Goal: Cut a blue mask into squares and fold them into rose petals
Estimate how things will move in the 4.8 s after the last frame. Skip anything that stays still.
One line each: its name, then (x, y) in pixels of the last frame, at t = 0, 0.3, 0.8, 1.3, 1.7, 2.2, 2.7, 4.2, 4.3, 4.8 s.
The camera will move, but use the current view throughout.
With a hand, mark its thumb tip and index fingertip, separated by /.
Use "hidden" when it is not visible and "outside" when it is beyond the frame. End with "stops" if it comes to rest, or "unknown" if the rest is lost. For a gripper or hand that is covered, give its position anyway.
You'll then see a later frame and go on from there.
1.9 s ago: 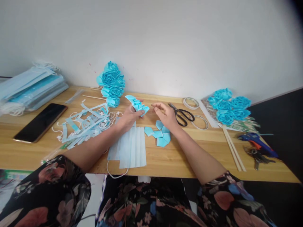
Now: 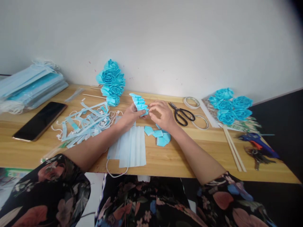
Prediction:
strip of folded blue petals: (140, 103) (140, 103) (142, 105) (145, 104) (141, 105) (141, 104) (145, 104) (147, 105) stops
left hand: (149, 112)/(144, 105) (149, 112)/(144, 104) (150, 112)/(147, 107) (141, 101)/(139, 102) (137, 99)/(135, 104) (137, 99)/(135, 103) (140, 111)/(145, 112) (140, 115)/(141, 114) stops
right hand: (150, 113)/(149, 113) (150, 113)/(149, 109) (153, 111)/(151, 103) (154, 111)/(152, 102) (151, 113)/(150, 102) (152, 112)/(150, 102) (153, 112)/(151, 103) (159, 117)/(159, 122) (177, 121)/(174, 124) (233, 144)/(235, 144)

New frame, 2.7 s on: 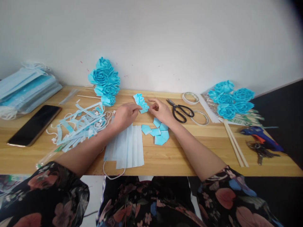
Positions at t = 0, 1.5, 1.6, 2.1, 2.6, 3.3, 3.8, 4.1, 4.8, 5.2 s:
thin wooden skewer: hidden hidden hidden (229, 132) (234, 139) (169, 112) (167, 113) stops
right hand: (150, 110)/(147, 101) (154, 115)/(156, 120) (175, 118)/(172, 121) (234, 139)/(236, 139) (244, 141)/(244, 146) (175, 112)/(172, 112) (173, 113)/(168, 113) (173, 112)/(168, 112) (171, 114)/(167, 113) (170, 112)/(166, 111)

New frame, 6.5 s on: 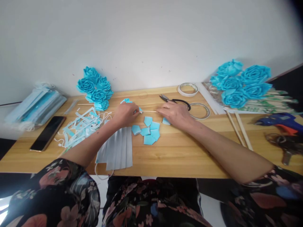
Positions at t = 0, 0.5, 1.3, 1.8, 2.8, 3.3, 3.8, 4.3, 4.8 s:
strip of folded blue petals: (130, 102) (136, 109) (133, 111) (127, 103) (123, 101) (136, 105) (134, 112) (131, 116) (129, 121)
thin wooden skewer: (156, 112) (158, 105) (160, 106) (161, 110) (143, 119) (143, 119) (143, 119) (143, 119) hidden
left hand: (137, 111)/(136, 113) (140, 110)/(139, 110) (135, 107)/(132, 112) (121, 94)/(122, 104) (115, 95)/(121, 95) (127, 104)/(134, 103) (127, 102)/(133, 105) (131, 107)/(132, 112) (132, 113)/(130, 120)
right hand: (161, 110)/(157, 112) (164, 106)/(161, 107) (165, 106)/(161, 108) (168, 105)/(162, 103) (141, 104)/(137, 91) (141, 104)/(138, 93) (139, 109)/(137, 96) (141, 105)/(138, 97) (138, 114)/(133, 112)

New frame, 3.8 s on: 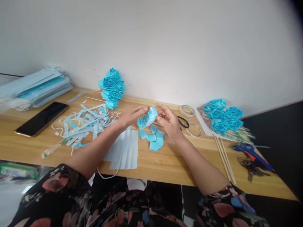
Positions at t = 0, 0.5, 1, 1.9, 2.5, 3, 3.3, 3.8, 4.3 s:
strip of folded blue petals: (148, 118) (143, 121) (142, 125) (141, 128) (144, 128) (145, 127) (147, 122) (147, 119) (146, 122)
left hand: (150, 108)/(150, 112) (151, 113)/(147, 117) (151, 119)/(145, 124) (150, 122)/(146, 127) (149, 120)/(147, 125) (151, 122)/(149, 124) (148, 124)/(148, 123) (149, 120)/(147, 121) (151, 117)/(149, 119)
right hand: (156, 117)/(155, 106) (158, 114)/(156, 106) (155, 121)/(151, 118) (153, 123)/(150, 124) (152, 124)/(151, 125) (153, 123)/(150, 118) (152, 121)/(151, 115) stops

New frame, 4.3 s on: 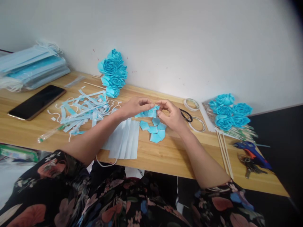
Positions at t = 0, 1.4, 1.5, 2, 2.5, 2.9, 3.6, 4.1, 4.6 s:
left hand: (155, 107)/(152, 110) (152, 105)/(149, 108) (152, 105)/(150, 108) (156, 106)/(153, 109) (152, 104)/(150, 108) (156, 107)/(153, 110) (153, 103)/(153, 102) (156, 108)/(154, 107) (155, 106)/(154, 106)
right hand: (158, 112)/(155, 105) (162, 106)/(160, 102) (158, 108)/(157, 103) (159, 107)/(156, 107) (165, 104)/(162, 97) (160, 108)/(157, 99) (162, 107)/(159, 96) (160, 107)/(160, 95) (161, 104)/(157, 105)

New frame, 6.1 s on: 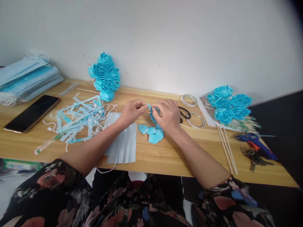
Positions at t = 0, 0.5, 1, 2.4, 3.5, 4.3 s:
strip of folded blue petals: (152, 113) (152, 114) (152, 112) (149, 112) (150, 115) (147, 108)
left hand: (150, 106)/(145, 111) (146, 106)/(142, 110) (142, 99)/(138, 106) (150, 103)/(148, 109) (153, 109)/(148, 112) (146, 102)/(141, 106)
right hand: (153, 107)/(151, 108) (152, 107)/(151, 108) (156, 105)/(154, 107) (154, 105)/(155, 109) (154, 108)/(155, 106) (157, 107)/(158, 106)

